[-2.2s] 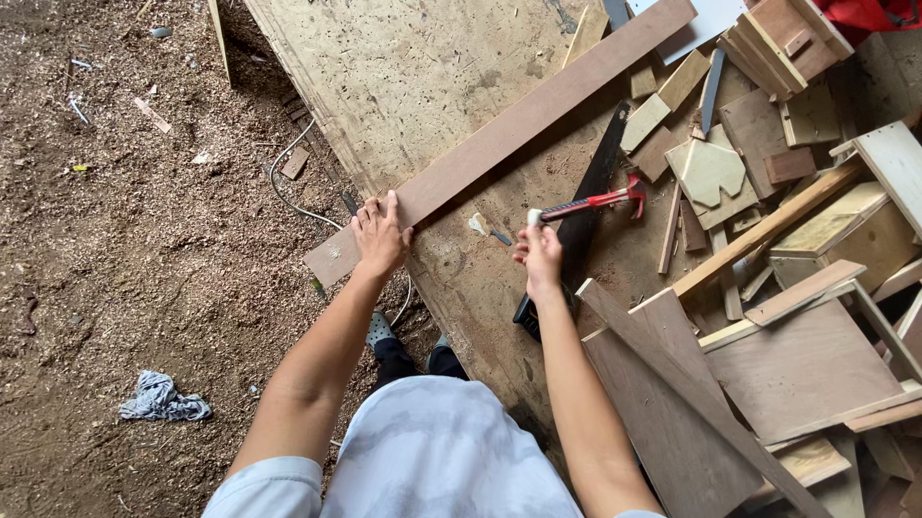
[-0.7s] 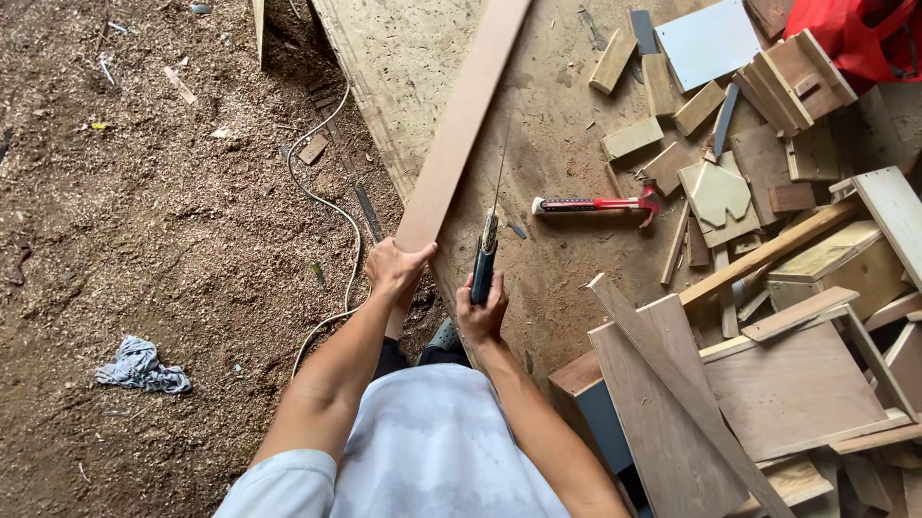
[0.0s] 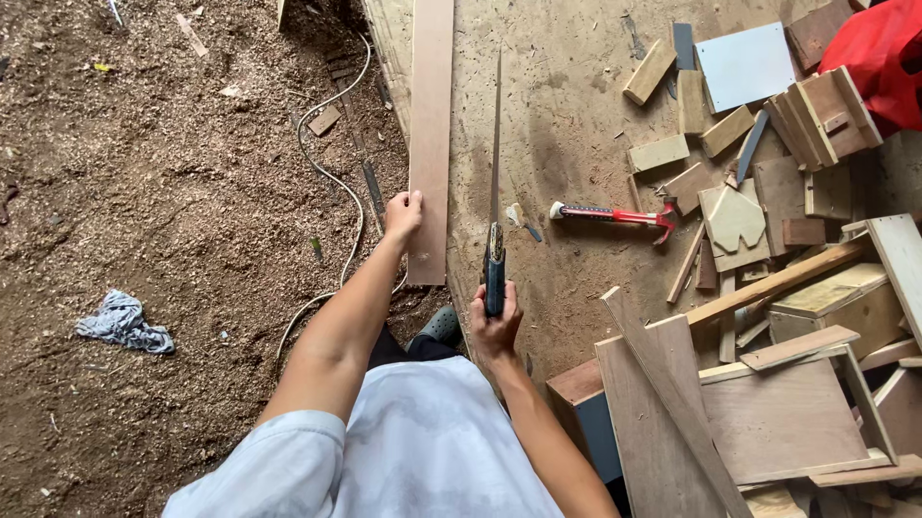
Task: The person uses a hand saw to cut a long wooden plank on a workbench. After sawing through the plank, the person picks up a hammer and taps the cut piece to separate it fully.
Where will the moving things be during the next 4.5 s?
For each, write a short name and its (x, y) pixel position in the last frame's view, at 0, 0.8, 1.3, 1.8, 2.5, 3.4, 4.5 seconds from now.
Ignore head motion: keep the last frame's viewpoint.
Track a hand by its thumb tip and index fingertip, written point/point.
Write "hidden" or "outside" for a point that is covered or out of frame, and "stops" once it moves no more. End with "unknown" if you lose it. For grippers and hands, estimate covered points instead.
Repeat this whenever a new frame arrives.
long wooden plank: (431, 94) (429, 94) (428, 85) (460, 105) (515, 99) (522, 111) (517, 101)
hand saw with black handle: (496, 209) (452, 220) (437, 223) (455, 222) (446, 223) (444, 221) (437, 199)
left hand: (418, 192)/(418, 204) (410, 200)/(416, 208) (402, 191)/(398, 189) (399, 208)/(401, 218) (399, 193)/(370, 139) (413, 190)/(388, 138) (386, 161)/(385, 107)
right hand: (482, 293)/(483, 290) (464, 310)/(466, 307) (460, 310)/(459, 305) (468, 306)/(469, 305) (468, 312)/(469, 310) (473, 315)/(475, 312) (449, 273)/(460, 283)

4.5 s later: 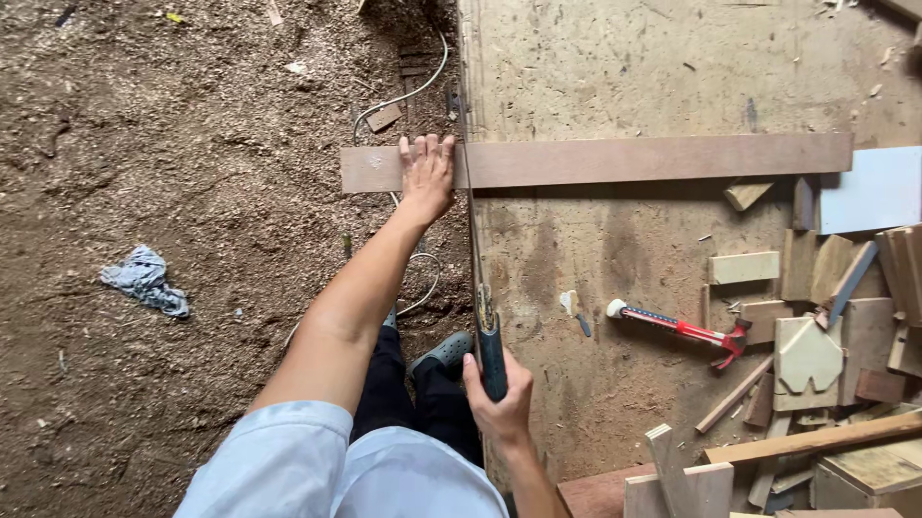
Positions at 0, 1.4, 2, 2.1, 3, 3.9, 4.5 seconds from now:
long wooden plank: (598, 161) (593, 171) (596, 165) (597, 162) (604, 172) (603, 174) (616, 170)
hand saw with black handle: (477, 273) (479, 237) (565, 225) (563, 227) (563, 238) stops
red claw hammer: (680, 327) (680, 327) (680, 327) (680, 327) (679, 281) (646, 215) (646, 215)
tan rectangular wood block: (749, 193) (749, 193) (749, 193) (749, 193) (749, 193) (737, 199) (731, 197)
left hand: (437, 183)/(452, 129) (430, 178)/(445, 145) (458, 206)/(451, 133) (455, 198)/(452, 131) (467, 204)/(451, 145) (469, 206)/(456, 145) (674, 209)/(704, 176)
right hand: (468, 358)/(476, 373) (478, 338)/(479, 350) (498, 315)/(526, 317) (489, 327)/(526, 316) (624, 289)/(650, 287) (697, 205)/(733, 208) (676, 197)/(699, 201)

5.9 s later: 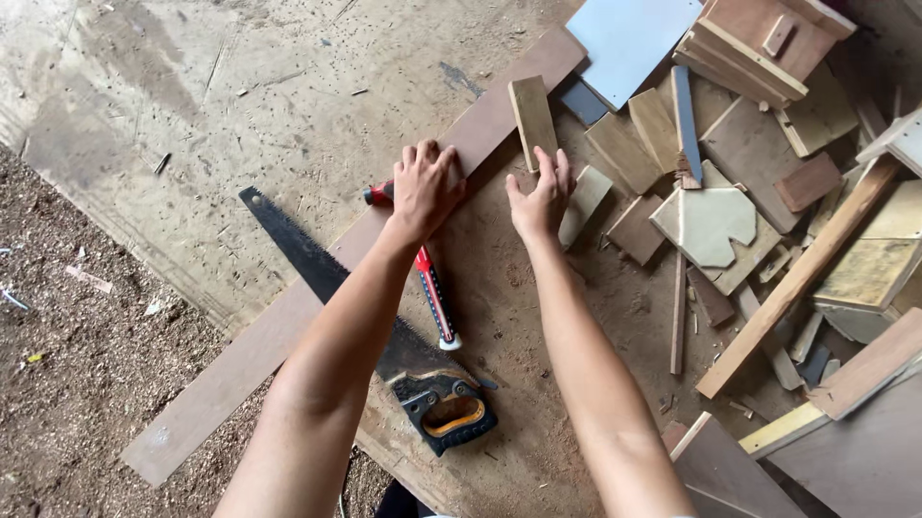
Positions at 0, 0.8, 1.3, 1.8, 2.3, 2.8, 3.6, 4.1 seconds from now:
hand saw with black handle: (389, 342) (389, 342) (389, 342) (389, 342) (390, 301) (308, 353) (295, 356) (284, 365)
tan rectangular wood block: (533, 122) (575, 118) (574, 91) (535, 111) stops
pale blue square panel: (631, 37) (625, 28) (650, 10) outside stops
small blue-grey block: (583, 102) (606, 79) (618, 16) (587, 30) stops
left hand: (461, 185)/(450, 146) (463, 188)/(453, 150) (462, 187)/(452, 151) (351, 274)/(337, 255) (310, 338)/(260, 316) (284, 341)/(245, 325) (265, 330)/(254, 325) (250, 320)/(246, 320)
right hand: (514, 176)/(540, 146) (542, 146)/(567, 137) (545, 124)/(574, 114) (407, 325)/(423, 319) (433, 423)/(433, 396) (380, 456)/(396, 454) (358, 436)/(359, 425) (348, 455)/(366, 456)

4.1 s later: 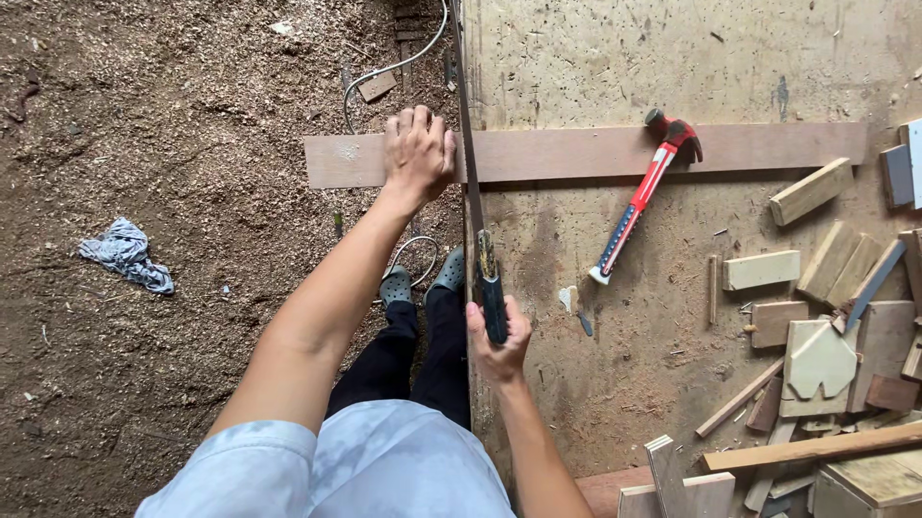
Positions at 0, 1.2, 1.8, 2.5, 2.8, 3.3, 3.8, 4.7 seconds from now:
hand saw with black handle: (474, 194) (478, 173) (478, 178) (476, 171) (476, 178) (478, 186) (481, 213) (480, 201)
left hand: (451, 130)/(436, 126) (458, 119)/(444, 134) (452, 122)/(441, 145) stops
right hand: (472, 306)/(480, 318) (473, 280)/(473, 298) (475, 288)/(478, 307) (475, 287)/(476, 305) (476, 296)/(478, 315) (477, 306)/(477, 325) stops

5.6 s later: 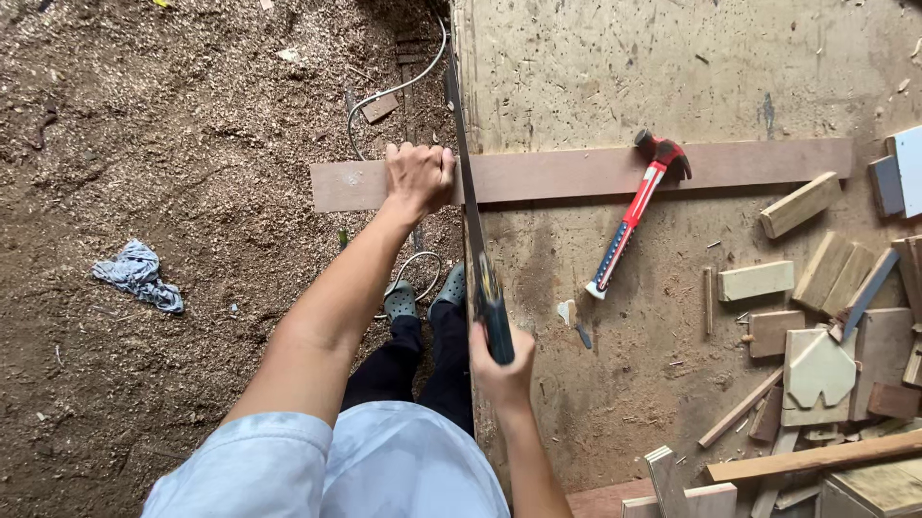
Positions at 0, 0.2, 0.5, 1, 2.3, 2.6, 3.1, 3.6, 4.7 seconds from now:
hand saw with black handle: (473, 216) (472, 213) (471, 195) (469, 192) (468, 207) (476, 243) (481, 298) (467, 198) (471, 226)
right hand: (471, 326)/(470, 346) (471, 323)/(473, 346) (472, 304)/(471, 323) (469, 301)/(471, 322) (466, 318)/(469, 339) (480, 349)/(483, 373) (478, 409)/(481, 429) (465, 310)/(467, 329) (469, 336)/(469, 357)

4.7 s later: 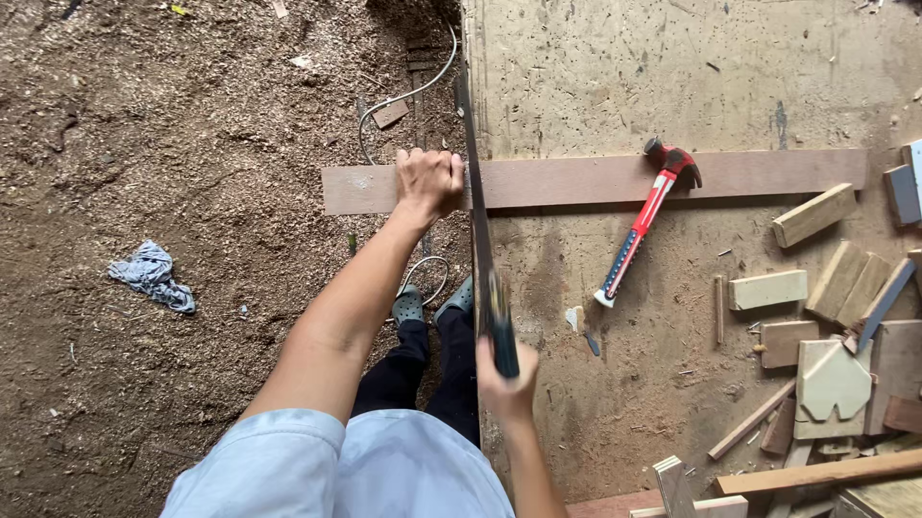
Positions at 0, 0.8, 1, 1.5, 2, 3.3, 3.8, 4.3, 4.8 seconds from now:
hand saw with black handle: (483, 233) (477, 166) (479, 198) (478, 181) (485, 291) (485, 318) (480, 232) (474, 172) (485, 273)
right hand: (479, 342)/(479, 363) (477, 273)/(477, 290) (469, 312)/(472, 335) (475, 292)/(476, 312) (484, 404)/(484, 419) (480, 426)/(485, 450) (473, 342)/(479, 368) (475, 276)/(477, 300) (486, 380)/(492, 402)

